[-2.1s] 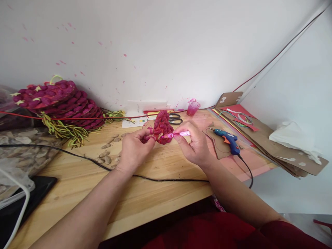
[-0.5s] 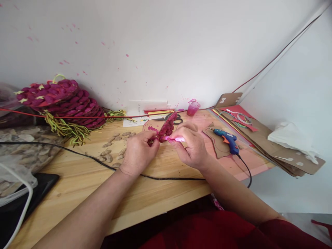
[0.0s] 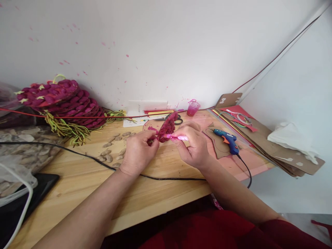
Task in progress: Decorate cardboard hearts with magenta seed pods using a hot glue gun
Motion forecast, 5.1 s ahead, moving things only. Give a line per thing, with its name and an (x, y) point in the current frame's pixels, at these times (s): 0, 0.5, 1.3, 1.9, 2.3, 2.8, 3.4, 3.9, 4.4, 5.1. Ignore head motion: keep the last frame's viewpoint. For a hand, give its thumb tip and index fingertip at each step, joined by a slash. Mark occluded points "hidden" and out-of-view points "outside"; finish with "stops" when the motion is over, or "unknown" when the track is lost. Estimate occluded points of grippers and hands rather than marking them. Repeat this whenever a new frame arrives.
pink paint brush pen: (177, 138) (177, 138) (177, 137) (206, 93) (198, 100) (199, 99) (194, 116) (176, 134) stops
left hand: (156, 138)/(161, 137) (156, 138)/(160, 135) (155, 138)/(159, 136) (153, 136)/(154, 132) (153, 136)/(154, 132) (153, 135)/(154, 131) (154, 136)/(156, 132) stops
right hand: (174, 138)/(174, 139) (175, 138)/(174, 139) (174, 138)/(174, 140) (205, 91)/(206, 92) (194, 101)/(197, 103) (197, 97)/(200, 100) (193, 110)/(194, 113) (172, 134)/(172, 135) (174, 136)/(174, 136) (175, 135)/(175, 137)

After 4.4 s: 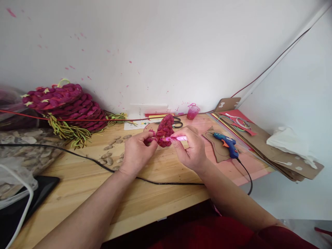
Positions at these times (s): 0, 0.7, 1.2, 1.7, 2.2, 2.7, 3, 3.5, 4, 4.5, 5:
pink paint brush pen: (175, 138) (177, 138) (178, 136) (181, 132) (178, 135) (179, 134) (179, 134) (177, 133) (178, 132) (179, 133) (181, 131)
right hand: (174, 139)/(174, 139) (175, 138)/(175, 140) (177, 135)/(177, 135) (180, 131)/(180, 131) (178, 134)/(177, 133) (179, 133)/(179, 132) (178, 133)/(177, 132) (178, 131)/(178, 131) (178, 131)/(178, 131) (179, 131)/(178, 132) (181, 128)/(181, 129)

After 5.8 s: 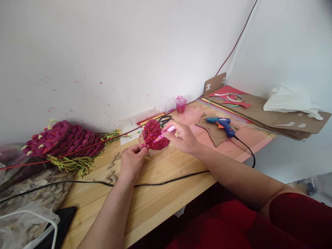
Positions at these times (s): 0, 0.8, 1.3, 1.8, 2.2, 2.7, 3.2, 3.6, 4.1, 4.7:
pink paint brush pen: (165, 133) (165, 132) (164, 132) (167, 130) (168, 129) (166, 131) (187, 86) (182, 95) (183, 93) (169, 127)
right hand: (163, 131)/(164, 132) (164, 130)/(165, 131) (164, 131)/(165, 131) (165, 127)/(167, 128) (165, 126)/(168, 127) (164, 129)/(166, 130) (185, 83)/(188, 85) (179, 97)/(183, 97) (179, 96)/(182, 96) (167, 122)/(169, 124)

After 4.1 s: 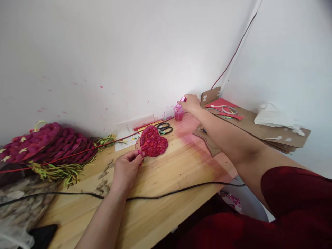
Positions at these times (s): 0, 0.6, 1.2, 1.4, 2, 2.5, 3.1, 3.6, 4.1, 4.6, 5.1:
pink paint brush pen: (182, 102) (169, 136) (167, 140) (166, 141) (167, 141) (165, 146) (166, 143) (166, 142) (167, 141) (168, 141) (170, 138)
right hand: (177, 104)/(180, 105) (167, 131)/(169, 133) (164, 141)/(165, 140) (164, 142)/(165, 141) (165, 141)/(165, 141) (163, 144)/(164, 145) (164, 143)/(165, 143) (165, 142)/(166, 142) (167, 140)/(167, 141) (168, 139)/(168, 139) (169, 137)/(169, 137)

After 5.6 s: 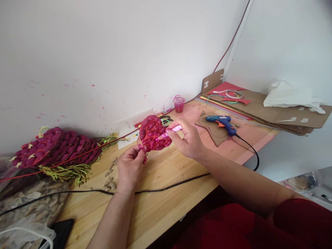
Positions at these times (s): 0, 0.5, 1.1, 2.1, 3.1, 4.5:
magenta seed pod heart: (154, 133) (155, 133) (155, 134) (152, 135) (149, 134) (64, 141)
pink paint brush pen: (169, 132) (167, 135) (168, 133) (167, 136) (169, 134) (176, 124)
left hand: (146, 147)/(146, 147) (147, 148)/(147, 149) (147, 148)/(147, 148) (146, 148)/(144, 149) (144, 146)/(141, 148) (56, 160)/(60, 163)
right hand: (168, 131)/(169, 131) (166, 133)/(166, 132) (166, 130)/(168, 131) (165, 134)/(167, 135) (167, 130)/(170, 132) (176, 118)/(179, 121)

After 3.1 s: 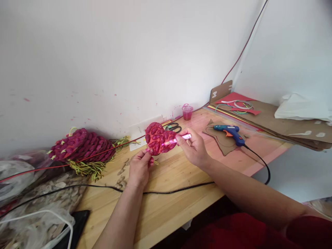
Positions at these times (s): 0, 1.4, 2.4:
magenta seed pod heart: (159, 139) (86, 142) outside
pink paint brush pen: (178, 140) (184, 131) (184, 133)
left hand: (154, 150)/(151, 151) (87, 155)/(86, 158) outside
right hand: (176, 137)/(178, 139) (184, 126)/(187, 128) (183, 126)/(186, 129)

